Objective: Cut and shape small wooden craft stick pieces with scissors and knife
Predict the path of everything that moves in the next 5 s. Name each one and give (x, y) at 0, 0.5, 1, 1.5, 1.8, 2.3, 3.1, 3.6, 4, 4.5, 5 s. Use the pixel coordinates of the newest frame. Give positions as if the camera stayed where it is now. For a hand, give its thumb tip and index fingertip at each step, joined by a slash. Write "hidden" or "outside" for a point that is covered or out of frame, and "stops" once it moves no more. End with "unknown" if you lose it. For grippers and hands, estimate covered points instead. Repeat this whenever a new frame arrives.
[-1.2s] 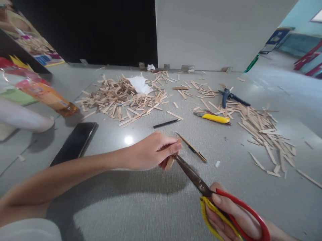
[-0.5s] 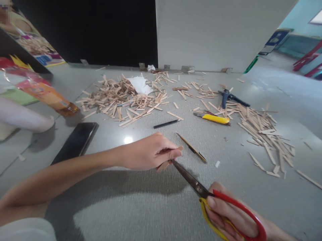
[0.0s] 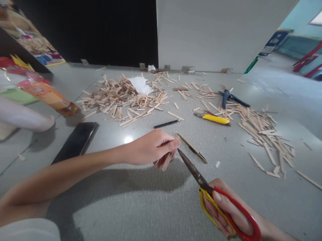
scissors with red and yellow handles: (208, 189) (209, 177) (224, 147) stops
small wooden craft stick: (169, 157) (170, 132) (179, 132) (177, 136) (176, 128) (174, 130) (165, 137) (171, 137) (175, 130) (175, 133) (176, 133)
thin dark metal knife: (193, 149) (193, 149) (193, 149) (194, 153) (191, 139) (185, 140) (191, 139) (194, 143) (193, 146) (188, 150) (189, 150)
left hand: (187, 144)/(170, 160) (176, 131)/(177, 137) (178, 139)/(183, 138) (180, 138)/(179, 143) (176, 134)/(176, 141) (171, 134)/(172, 142) (172, 135)/(163, 140) (176, 144)/(179, 139) (178, 136)/(172, 145) (176, 137)/(166, 146) (177, 137)/(168, 147)
right hand: (211, 190)/(212, 210) (206, 174)/(210, 199) (220, 151)/(225, 156) (197, 151)/(195, 155) (197, 147)/(191, 144) (195, 152)/(186, 142) (198, 145)/(194, 142) (197, 146)/(192, 146) (194, 148)/(186, 140) (192, 153)/(183, 142) (192, 153)/(183, 141)

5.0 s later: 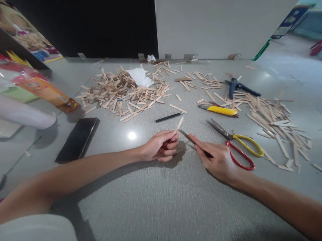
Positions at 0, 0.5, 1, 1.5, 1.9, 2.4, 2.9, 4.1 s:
small wooden craft stick: (179, 127) (179, 127) (180, 128) (181, 127) (185, 133) (187, 136) (189, 138) (194, 148)
thin dark metal knife: (195, 143) (195, 143) (194, 142) (195, 143) (193, 142) (194, 146) (192, 147) (195, 151)
left hand: (180, 130)/(171, 141) (181, 132)/(172, 142) (181, 134)/(171, 144) (181, 135)/(171, 145) (187, 142)/(182, 153) (186, 145)/(184, 159) (189, 146)/(185, 161) (192, 154)/(183, 168)
right hand: (196, 147)/(186, 134) (197, 146)/(186, 135) (195, 145)/(185, 137) (197, 146)/(186, 137) (199, 144)/(188, 139) (199, 145)/(192, 145) (199, 147)/(186, 144) (199, 146)/(192, 156)

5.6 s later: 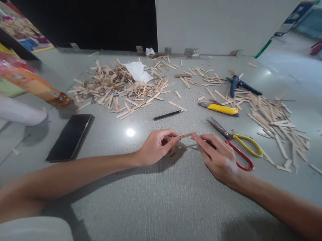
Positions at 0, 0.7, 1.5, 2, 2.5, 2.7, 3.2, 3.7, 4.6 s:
small wooden craft stick: (185, 136) (185, 137) (183, 140) (182, 138) (183, 137) (178, 131) (179, 132) (180, 134) (178, 131)
thin dark metal knife: (200, 140) (199, 140) (196, 143) (195, 142) stops
left hand: (182, 138)/(179, 146) (181, 138)/(177, 146) (181, 137)/(175, 148) (178, 136)/(176, 145) (179, 136)/(176, 143) (177, 130)/(176, 138) (179, 133)/(175, 137) (177, 137)/(174, 141) (175, 136)/(173, 137)
right hand: (202, 142)/(189, 136) (202, 143)/(189, 138) (201, 147)/(187, 141) (199, 148)/(183, 139) (197, 147)/(183, 140) (197, 143)/(185, 137) (196, 144)/(185, 133) (196, 146)/(184, 135) (197, 146)/(185, 137)

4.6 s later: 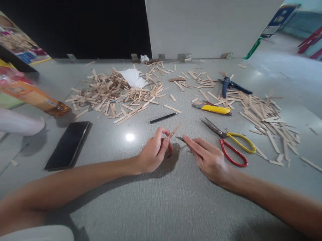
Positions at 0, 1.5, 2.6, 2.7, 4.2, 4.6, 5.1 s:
small wooden craft stick: (173, 133) (175, 135) (178, 132) (177, 130) (179, 136) stops
left hand: (170, 137)/(169, 139) (177, 140)/(176, 147) (179, 138)/(172, 152) (178, 137)/(172, 151) (173, 142)/(172, 150) stops

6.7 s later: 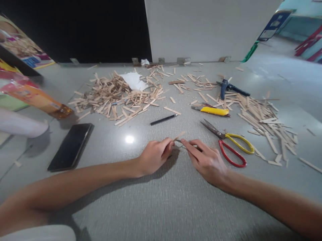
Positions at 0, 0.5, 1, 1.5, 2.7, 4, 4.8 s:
scissors with red and yellow handles: (224, 137) (224, 137) (224, 137) (224, 137) (228, 173) (217, 184) (213, 185)
small wooden craft stick: (179, 136) (179, 135) (176, 133) (174, 134) (185, 104) (193, 133) (190, 134)
thin dark metal knife: (190, 145) (189, 144) (189, 143) (190, 143) (199, 144) stops
left hand: (173, 142)/(172, 151) (175, 140)/(174, 150) (174, 138)/(174, 147) (173, 137)/(173, 139) (169, 105)/(175, 124) (178, 136)/(187, 142) (178, 139)/(183, 144)
right hand: (190, 149)/(179, 141) (191, 147)/(178, 139) (193, 146)/(181, 142) (191, 144)/(181, 138) (252, 209)/(220, 187) (207, 199)/(218, 205) (194, 189)/(219, 203)

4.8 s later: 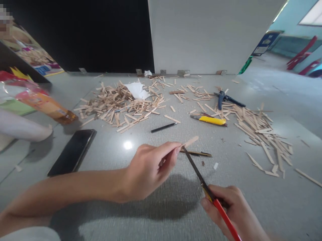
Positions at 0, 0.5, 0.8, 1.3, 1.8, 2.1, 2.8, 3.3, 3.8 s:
scissors with red and yellow handles: (210, 195) (208, 194) (208, 195) (208, 191) (216, 190) (213, 194) (211, 191) (211, 192) (207, 193)
left hand: (177, 148)/(182, 153) (177, 147)/(182, 158) (178, 144)/(180, 164) (177, 148)/(178, 150) (173, 140)/(171, 154) (173, 142)/(171, 157) (175, 143)/(170, 160) (176, 144)/(173, 158) (175, 146)/(174, 155)
right hand: (192, 198)/(217, 214) (191, 196)/(213, 211) (193, 195)/(214, 211) (190, 192)/(214, 213) (214, 196)/(216, 214) (212, 205)/(219, 218) (200, 197)/(219, 214) (194, 195)/(220, 211) (193, 193)/(216, 209)

